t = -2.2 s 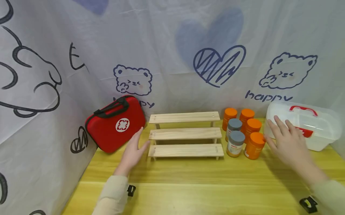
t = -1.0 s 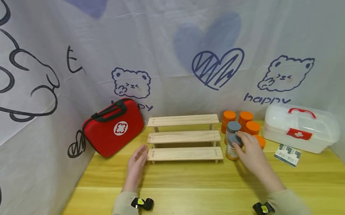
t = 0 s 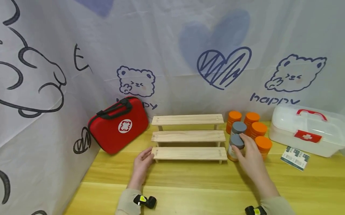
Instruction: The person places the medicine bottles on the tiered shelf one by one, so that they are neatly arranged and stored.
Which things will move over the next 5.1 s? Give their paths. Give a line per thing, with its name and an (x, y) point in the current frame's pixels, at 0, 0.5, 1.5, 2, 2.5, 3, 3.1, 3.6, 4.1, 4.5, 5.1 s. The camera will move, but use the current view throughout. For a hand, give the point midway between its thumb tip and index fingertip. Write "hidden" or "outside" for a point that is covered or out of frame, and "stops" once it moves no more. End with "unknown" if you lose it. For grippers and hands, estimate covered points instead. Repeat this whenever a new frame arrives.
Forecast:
gray-capped medicine bottle: (236, 148) (235, 147) (238, 144) (226, 141) (194, 130) (174, 113) (172, 112) (164, 110) stops
right hand: (231, 138) (231, 138) (235, 136) (222, 132) (190, 120) (171, 104) (168, 103) (159, 101) (161, 103) (165, 107) (172, 117)

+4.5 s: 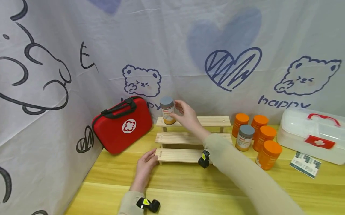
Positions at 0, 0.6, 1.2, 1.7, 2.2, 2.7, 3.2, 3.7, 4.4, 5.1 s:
right hand: (171, 107) (178, 118) (189, 124) (200, 128) (213, 133) (229, 136) (242, 139) (253, 140) (261, 143) (259, 143)

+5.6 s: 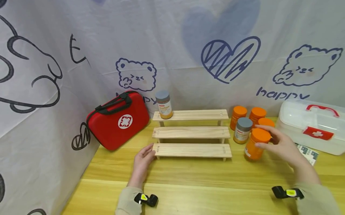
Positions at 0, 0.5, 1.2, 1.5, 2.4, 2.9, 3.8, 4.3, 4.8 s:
orange medicine bottle: (257, 144) (236, 131) (202, 111) (193, 106) (187, 104) stops
right hand: (250, 132) (230, 121) (197, 101) (188, 97) (181, 96) (186, 100) (204, 114) (214, 116) (226, 119)

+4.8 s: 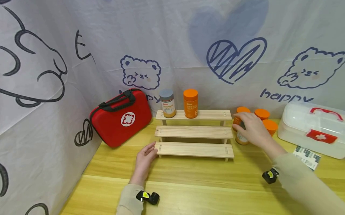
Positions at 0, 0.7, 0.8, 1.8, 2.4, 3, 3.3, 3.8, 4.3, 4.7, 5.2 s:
gray-capped medicine bottle: (243, 134) (244, 132) (244, 132) (236, 105) (222, 105) stops
orange medicine bottle: (241, 115) (241, 115) (241, 115) (241, 115) (241, 115) (241, 115) (241, 115) (239, 119) (239, 120) (241, 122) (244, 124)
right hand: (229, 120) (235, 122) (235, 123) (229, 95) (214, 95) (233, 94) (237, 103) (232, 109) (232, 113) (235, 113) (235, 114)

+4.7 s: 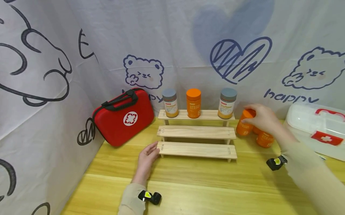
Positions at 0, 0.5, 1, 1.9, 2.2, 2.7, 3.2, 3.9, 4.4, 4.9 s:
orange medicine bottle: (246, 122) (249, 125) (217, 125) (170, 123) stops
orange medicine bottle: (265, 139) (265, 139) (265, 139) (265, 139) (265, 139) (265, 139) (265, 139) (265, 139) (275, 134) (273, 134)
right hand: (238, 114) (239, 115) (209, 117) (163, 116) (162, 116) (170, 120) (201, 131) (246, 126) (267, 123) (265, 125)

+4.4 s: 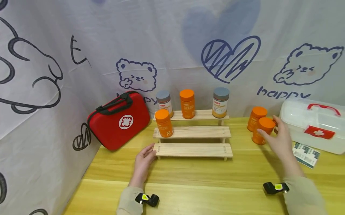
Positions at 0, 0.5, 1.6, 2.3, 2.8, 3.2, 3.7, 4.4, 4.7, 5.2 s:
orange medicine bottle: (264, 131) (263, 131) (244, 130) (198, 125) (189, 124) stops
right hand: (261, 121) (259, 122) (241, 120) (195, 117) (185, 116) (187, 117) (204, 123) (239, 111) (251, 106) (251, 108)

